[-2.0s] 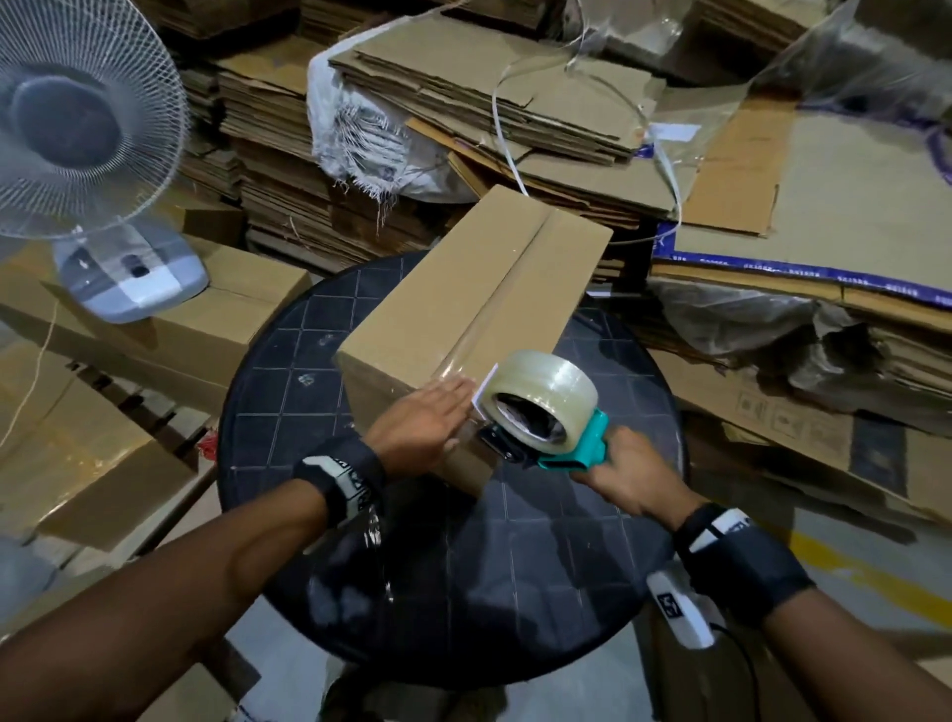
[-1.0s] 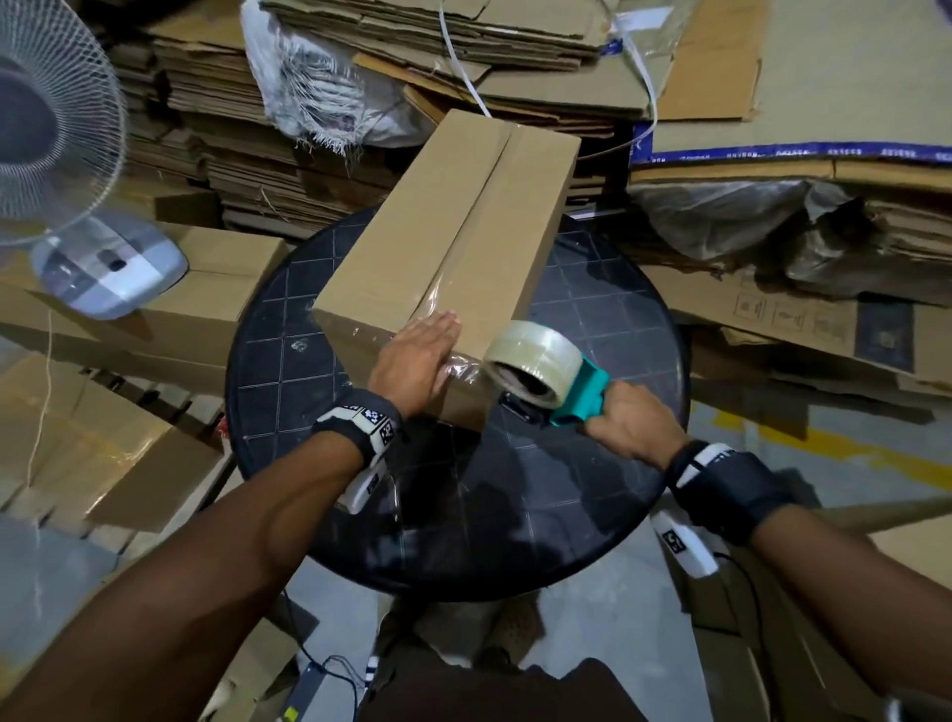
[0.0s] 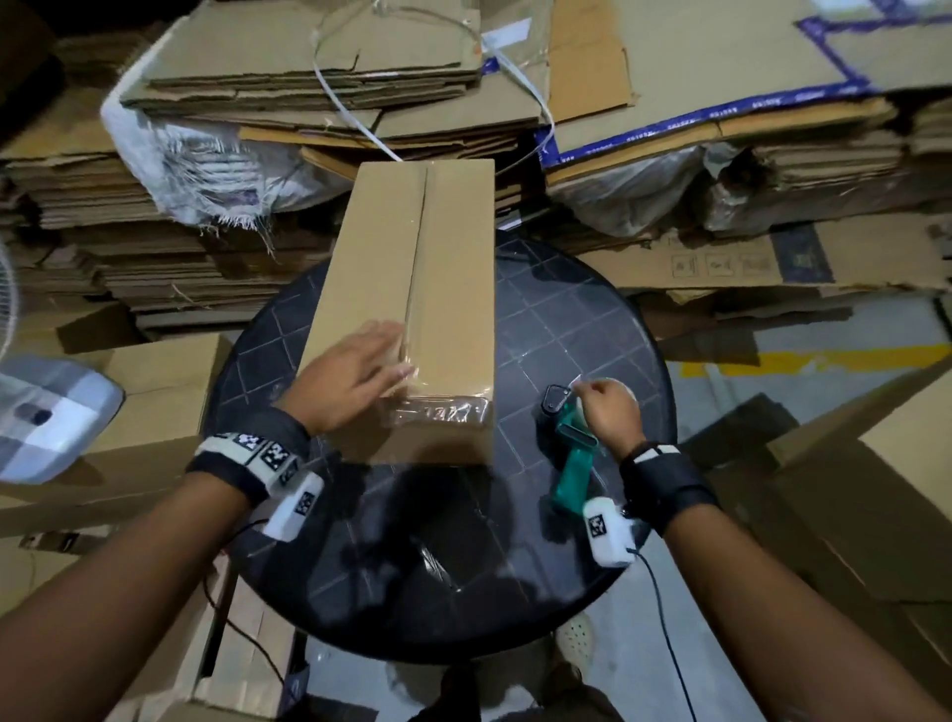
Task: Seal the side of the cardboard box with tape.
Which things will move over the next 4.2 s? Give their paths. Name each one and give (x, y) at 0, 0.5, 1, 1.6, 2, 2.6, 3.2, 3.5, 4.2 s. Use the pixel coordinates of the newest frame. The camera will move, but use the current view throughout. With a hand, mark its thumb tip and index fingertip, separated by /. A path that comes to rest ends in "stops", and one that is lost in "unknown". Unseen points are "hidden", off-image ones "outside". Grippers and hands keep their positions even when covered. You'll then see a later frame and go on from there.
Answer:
left hand: (408, 368)/(402, 323) (366, 367)/(371, 333) (386, 401)/(382, 345) (345, 362)/(350, 345) (290, 374)/(272, 375) (335, 373)/(297, 404) (369, 388)/(347, 347) (401, 400)/(396, 337) (408, 408)/(411, 337)
right hand: (576, 382)/(574, 406) (490, 345)/(484, 357) (436, 390)/(454, 348) (412, 398)/(445, 363) (417, 400)/(440, 363) (418, 400)/(428, 363) (397, 396)/(415, 340) (402, 409)/(414, 349) (467, 357)/(488, 332)

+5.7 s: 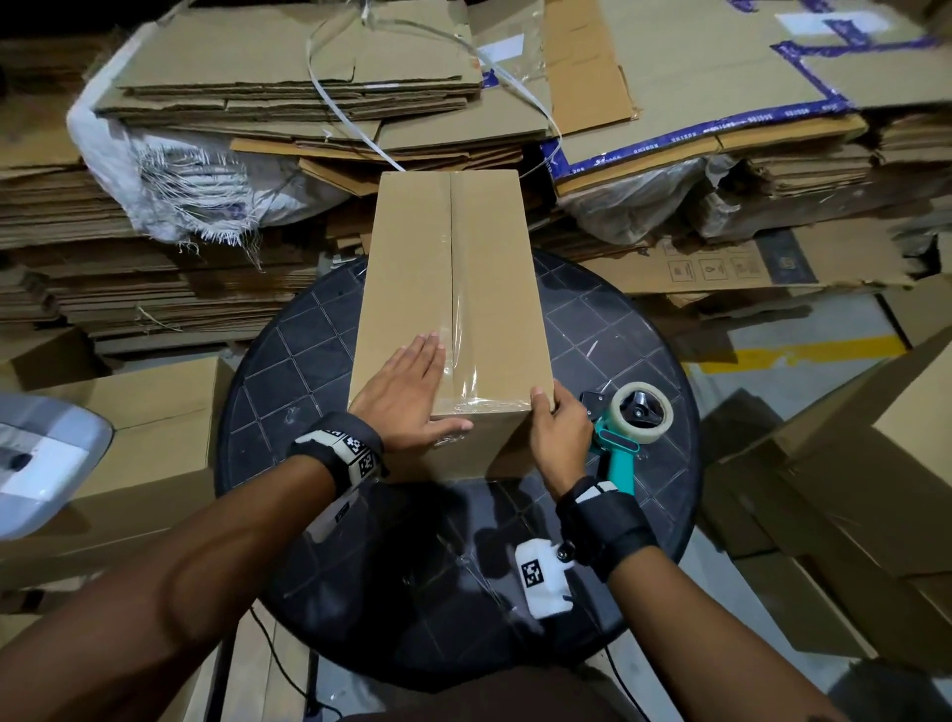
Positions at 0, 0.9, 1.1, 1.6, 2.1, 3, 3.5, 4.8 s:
long plain brown cardboard box: (451, 305) (451, 305) (451, 305) (451, 305) (451, 305) (454, 307) (411, 392) (364, 326)
left hand: (474, 419)/(442, 342) (468, 419)/(443, 344) (469, 421)/(443, 342) (460, 375)/(421, 326) (451, 430)/(442, 347) (398, 374)/(375, 365) (401, 506)/(370, 485) (272, 397)/(272, 330)
right hand: (542, 388)/(542, 383) (499, 381)/(532, 341) (474, 386)/(526, 340) (486, 369)/(515, 326) (468, 417)/(483, 376) (534, 379)/(551, 385) (533, 448)/(549, 455) (414, 403)/(384, 354)

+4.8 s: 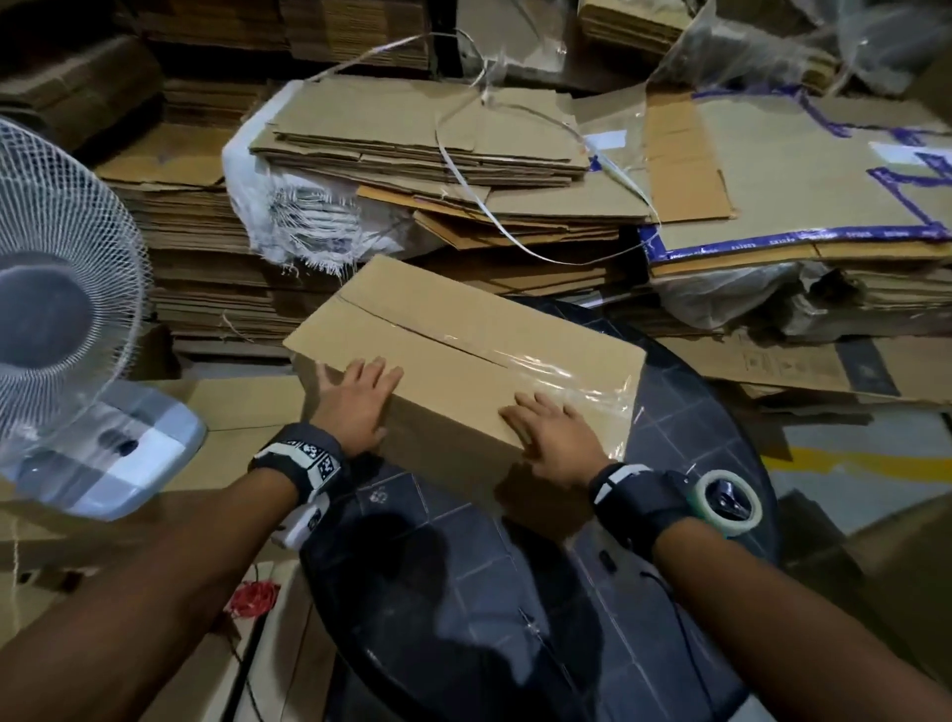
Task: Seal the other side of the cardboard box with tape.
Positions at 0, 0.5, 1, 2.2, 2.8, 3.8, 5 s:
long plain brown cardboard box: (469, 372) (474, 369) (510, 380) (543, 371) (533, 377) stops
teal tape dispenser with clear tape roll: (721, 506) (721, 506) (721, 506) (715, 514) (702, 517) (623, 387) (535, 389)
left hand: (387, 429)/(398, 366) (316, 399)/(306, 409) (387, 413)/(383, 420) (636, 464)/(620, 464) (652, 469)/(628, 428) (490, 387)/(508, 398) (459, 426)/(471, 422)
right hand: (528, 458)/(504, 406) (506, 430)/(488, 400) (568, 426)/(570, 408) (698, 550)/(696, 556) (686, 556)/(693, 573) (635, 472)/(638, 469) (560, 467)/(558, 466)

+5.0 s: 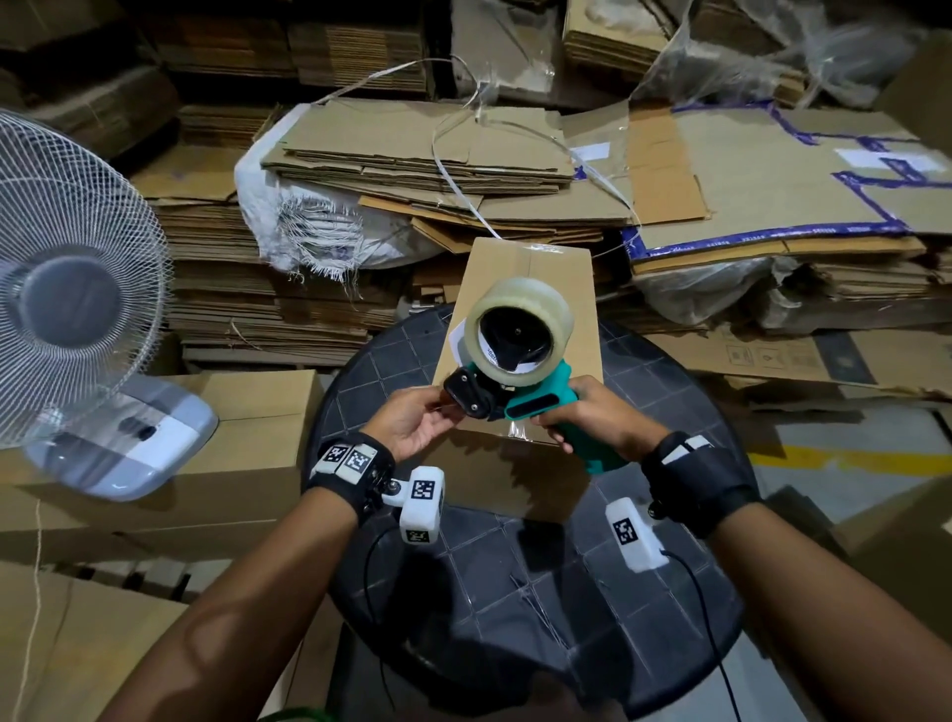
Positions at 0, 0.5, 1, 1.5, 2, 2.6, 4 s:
teal tape dispenser with clear tape roll: (518, 362) (494, 369) (500, 390) (491, 394) (493, 399) (499, 403) (683, 422)
left hand: (449, 392)/(460, 391) (417, 408)/(424, 394) (406, 420)/(405, 404) (413, 429)/(422, 429) (393, 424)/(393, 406) (431, 420)/(443, 448) (528, 452)/(520, 411)
right hand: (536, 420)/(535, 421) (529, 428)/(535, 426) (542, 441)/(547, 436) (535, 439)/(537, 433) (532, 441)/(535, 432) (528, 441)/(538, 432) (693, 462)/(712, 462)

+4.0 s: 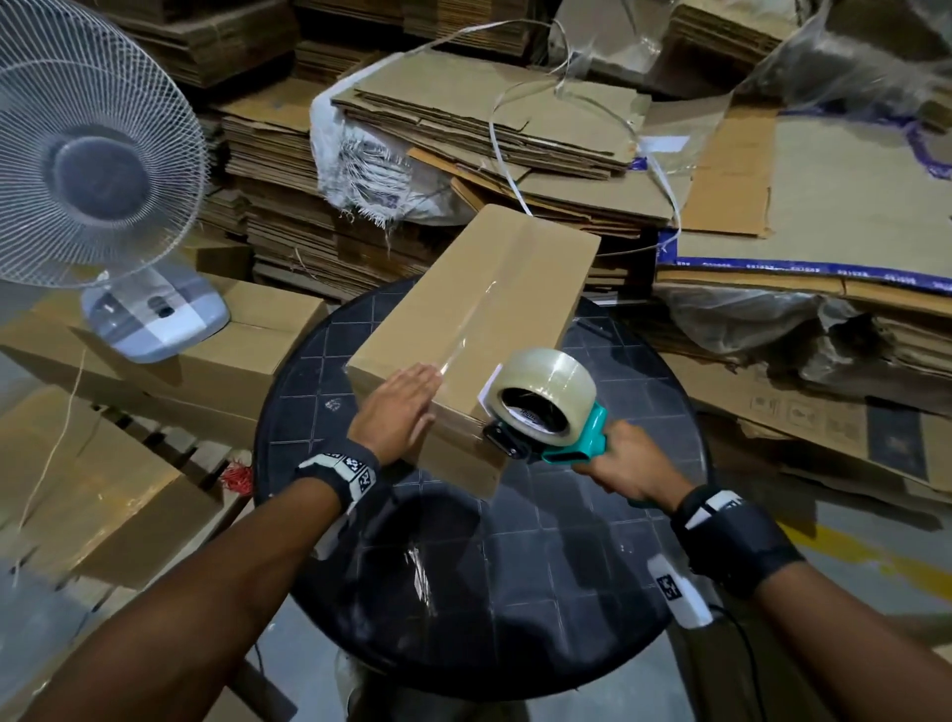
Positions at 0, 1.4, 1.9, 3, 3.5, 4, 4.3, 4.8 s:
teal tape dispenser with clear tape roll: (546, 412) (584, 460) (620, 513) stops
left hand: (434, 411)/(439, 370) (474, 436)/(470, 398) (461, 443)/(474, 392) (423, 395)/(450, 353) (402, 397)/(430, 349) (409, 397)/(427, 349) (412, 394)/(427, 355) (413, 387)/(431, 345)
right hand: (573, 465)/(585, 469) (614, 518)/(622, 524) (571, 522)/(584, 544) (467, 387)/(513, 362) (447, 410)/(488, 374) (536, 399)/(540, 399) (531, 408)/(535, 406) (514, 414)/(531, 417)

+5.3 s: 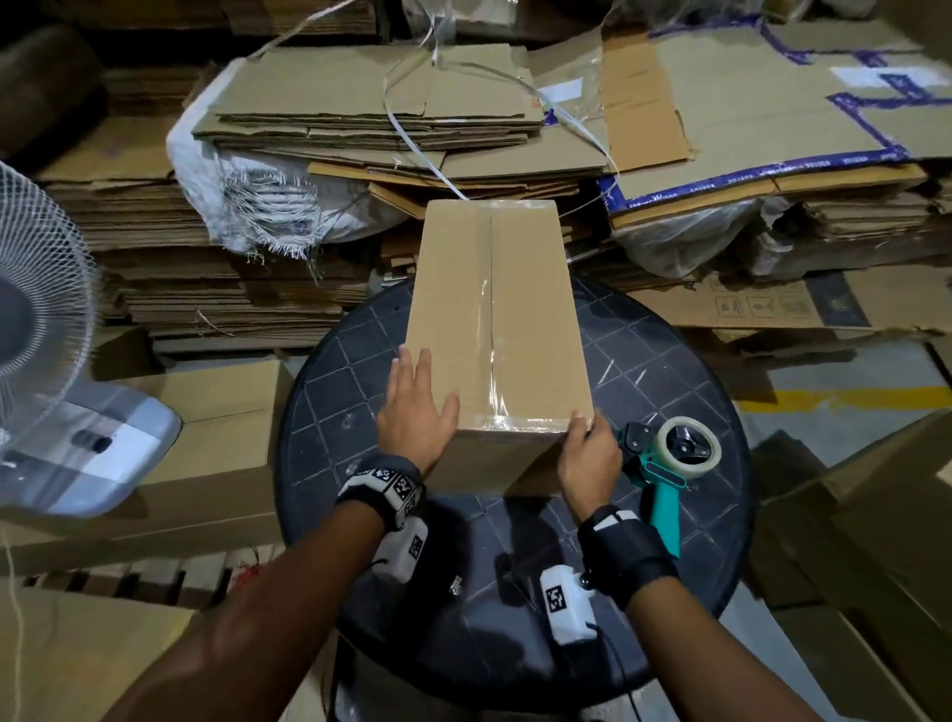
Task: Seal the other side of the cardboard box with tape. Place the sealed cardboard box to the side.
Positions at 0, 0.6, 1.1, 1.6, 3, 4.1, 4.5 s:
long plain brown cardboard box: (494, 330) (494, 330) (494, 330) (494, 330) outside outside outside
left hand: (455, 391)/(423, 349) (383, 397)/(347, 414) (443, 405)/(372, 395) (422, 395)/(393, 392) outside outside outside
right hand: (579, 413)/(588, 411) (493, 414)/(507, 364) (499, 434)/(471, 404) (536, 420)/(538, 380) outside outside outside

